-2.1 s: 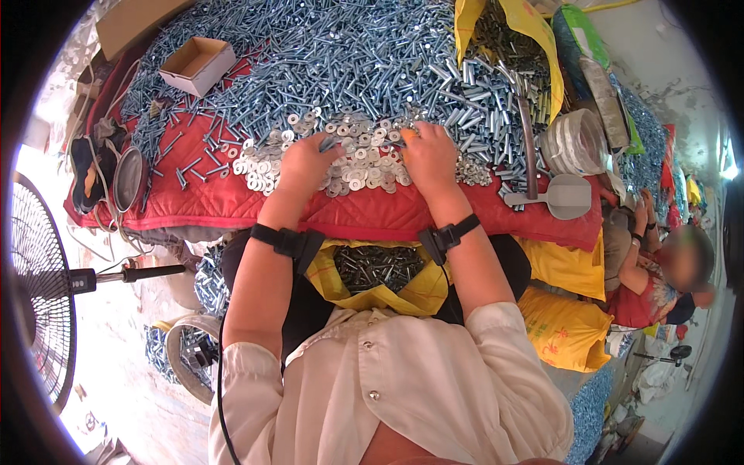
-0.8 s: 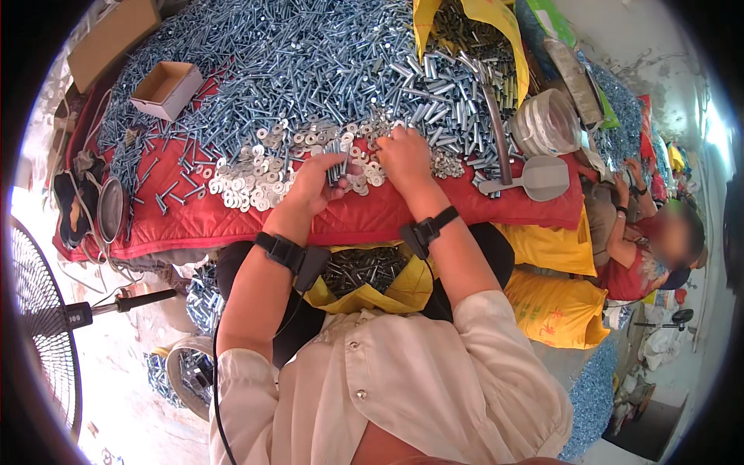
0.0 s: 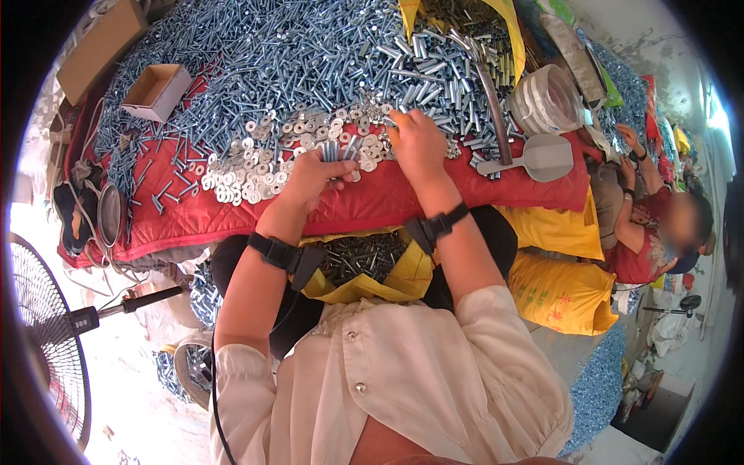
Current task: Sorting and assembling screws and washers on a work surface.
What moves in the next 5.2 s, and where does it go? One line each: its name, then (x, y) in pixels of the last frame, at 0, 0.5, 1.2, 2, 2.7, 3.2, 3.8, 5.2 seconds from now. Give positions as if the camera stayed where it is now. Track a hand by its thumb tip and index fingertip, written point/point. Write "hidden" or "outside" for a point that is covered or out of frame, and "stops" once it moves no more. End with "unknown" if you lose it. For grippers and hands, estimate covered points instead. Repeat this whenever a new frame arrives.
bunch of blue steel screws: (334, 152) (339, 166) (303, 149) (303, 152) (327, 161) (335, 165) (327, 160) (339, 168)
metal anchor sleeve: hidden (381, 156) (359, 158) (333, 145) (358, 165) (364, 170) (359, 159) hidden
left hand: (350, 163)/(351, 160) (352, 177)/(350, 176) (322, 144)/(324, 151) (327, 154)/(328, 155) (346, 167)/(346, 167) (354, 172)/(353, 171) (348, 164)/(352, 164) (358, 180)/(356, 178)
right hand: (389, 131)/(392, 118) (388, 155)/(390, 140) (371, 162)/(371, 156) (360, 143)/(360, 131) (370, 166)/(368, 156) (375, 169)/(380, 162) (426, 149)/(388, 158) (375, 154)/(379, 148)

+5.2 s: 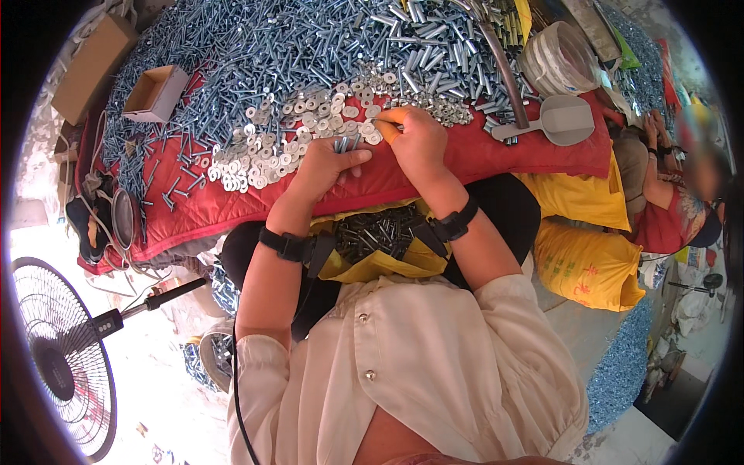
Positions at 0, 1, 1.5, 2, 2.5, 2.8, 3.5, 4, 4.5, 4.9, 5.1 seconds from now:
bunch of blue steel screws: (345, 144) (324, 133) (340, 140) (336, 133) (354, 144) (352, 146) (348, 142) (348, 141) (340, 143) (356, 161) (354, 153)
metal anchor sleeve: hidden (402, 76) (395, 119) (392, 154) (387, 157) (383, 145) (381, 143) (385, 142) (366, 143) (386, 185) hidden
flat silver washer: (373, 113) (347, 130) hidden hidden hidden hidden hidden hidden hidden hidden hidden
left hand: (366, 154)/(364, 152) (347, 135)/(351, 134) (363, 149)/(362, 146) (358, 137)/(370, 137) (376, 147)/(382, 147) (373, 151)/(373, 156) (373, 149)/(370, 153) (373, 145)/(373, 146) (365, 145)/(367, 144) (377, 170)/(377, 177) (375, 162)/(380, 167)
right hand: (381, 126)/(384, 119) (408, 85)/(405, 67) (402, 120)/(404, 105) (412, 149)/(407, 145) (395, 160)/(396, 150) (418, 131)/(422, 131) (397, 142)/(393, 131) (454, 121)/(399, 128) (463, 123)/(393, 127) (453, 117)/(432, 118) (416, 124)/(416, 120)

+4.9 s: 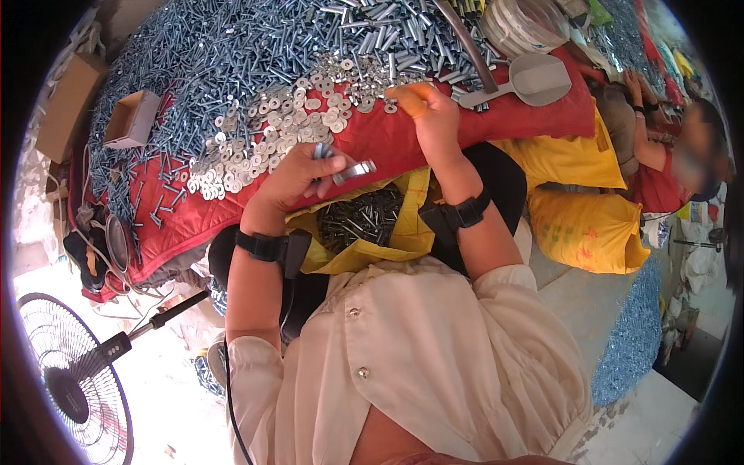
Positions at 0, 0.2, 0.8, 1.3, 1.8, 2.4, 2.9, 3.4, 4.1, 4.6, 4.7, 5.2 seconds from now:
bunch of blue steel screws: (322, 151) (321, 144) (324, 143) (305, 137) (290, 128) (309, 135) (306, 131) (301, 131) (309, 134) (294, 133) (299, 131) (313, 137)
metal anchor sleeve: hidden hidden hidden hidden (367, 82) (358, 124) (331, 120) (327, 118) (340, 125) (316, 123) (321, 120) (311, 164)
flat silver washer: hidden (365, 106) (349, 116) (335, 125) hidden hidden hidden hidden hidden hidden hidden hidden
left hand: (343, 157)/(346, 165) (341, 150)/(349, 155) (343, 151)/(345, 154) (327, 137)/(332, 137) (314, 126)/(319, 129) (331, 139)/(332, 135) (329, 130)/(331, 132) (325, 125)/(328, 127) (335, 134)/(337, 133) (317, 126)/(326, 129) (319, 128)/(328, 131) (331, 141)/(340, 145)
right hand: (411, 91)/(391, 96) (380, 106)/(380, 102) (347, 139)/(342, 130) (350, 121)/(354, 111) (380, 89)/(373, 72) (374, 125)/(365, 114) (360, 106)/(364, 94) (362, 97)/(359, 89) (382, 91)/(352, 112) (418, 89)/(351, 102) (405, 87)/(336, 104) (369, 107)/(371, 101)

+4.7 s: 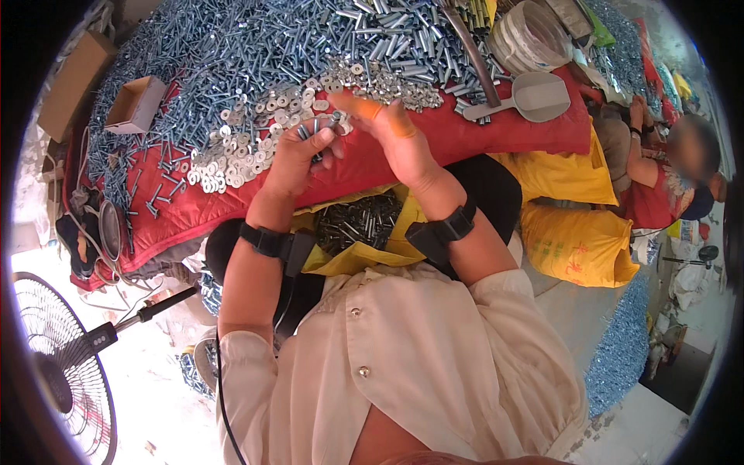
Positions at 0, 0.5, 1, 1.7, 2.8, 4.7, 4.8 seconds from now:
metal anchor sleeve: (330, 121) (316, 164) hidden hidden hidden hidden hidden
left hand: (328, 129)/(336, 132) (338, 143)/(346, 148) (320, 130)/(327, 129) (323, 137)/(324, 143) (335, 132)/(337, 138) (356, 118)/(358, 123) (358, 117)/(359, 122)
right hand: (417, 95)/(347, 107) (376, 113)/(378, 108) (374, 105)/(377, 103) (329, 133)/(335, 129) (433, 82)/(437, 77) (382, 111)/(387, 102) (384, 109)/(388, 101)

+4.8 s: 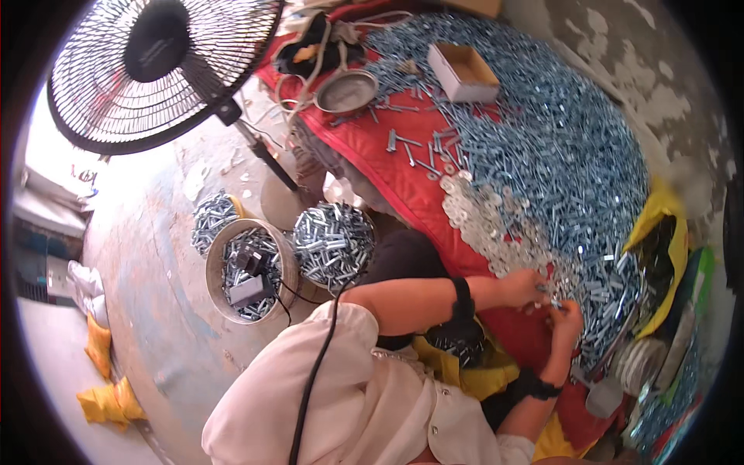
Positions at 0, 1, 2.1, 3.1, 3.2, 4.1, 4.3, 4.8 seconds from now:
bunch of blue steel screws: hidden hidden hidden (518, 301) (521, 300) (523, 281) (522, 281) hidden
metal anchor sleeve: (556, 303) hidden hidden (508, 334) hidden hidden hidden hidden
left hand: (547, 301)/(541, 301) (552, 287)/(550, 288) (544, 304)/(545, 302) (522, 312)/(516, 313) (519, 316)/(516, 317) (528, 298)/(527, 297) (526, 298)/(527, 296) (534, 277)/(534, 280)
right hand: (551, 307)/(556, 304) (578, 306)/(583, 299) (564, 312)/(565, 309) (565, 323)/(554, 316) (551, 316)/(554, 312) (543, 305)/(551, 295) (543, 306)/(551, 296) (573, 300)/(581, 287)

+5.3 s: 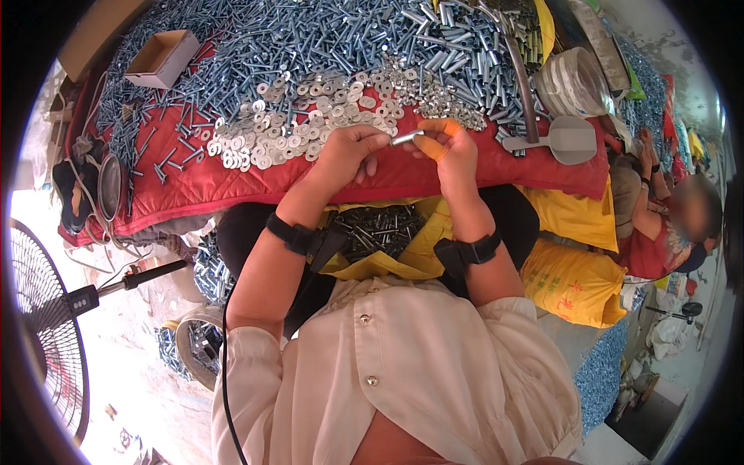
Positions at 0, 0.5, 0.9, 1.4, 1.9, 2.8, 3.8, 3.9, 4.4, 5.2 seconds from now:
metal anchor sleeve: (407, 137) (379, 121) (396, 118) (399, 134) (398, 132) hidden hidden hidden hidden hidden
left hand: (384, 136)/(388, 143) (369, 128)/(375, 135) (384, 122)/(390, 130) (386, 136)/(388, 142) (385, 135)/(387, 140) (391, 130)/(407, 155) (377, 140)/(378, 146) (379, 144)/(380, 150) (369, 131)/(374, 140) (385, 149)/(387, 146)
right hand: (418, 134)/(421, 126) (406, 118)/(414, 112) (425, 109)/(425, 104) (413, 132)/(411, 120) (411, 134)/(414, 131) (379, 168)/(381, 158) (399, 123)/(389, 116) (398, 124)/(387, 122) (454, 90)/(456, 91) (420, 135)/(424, 125)

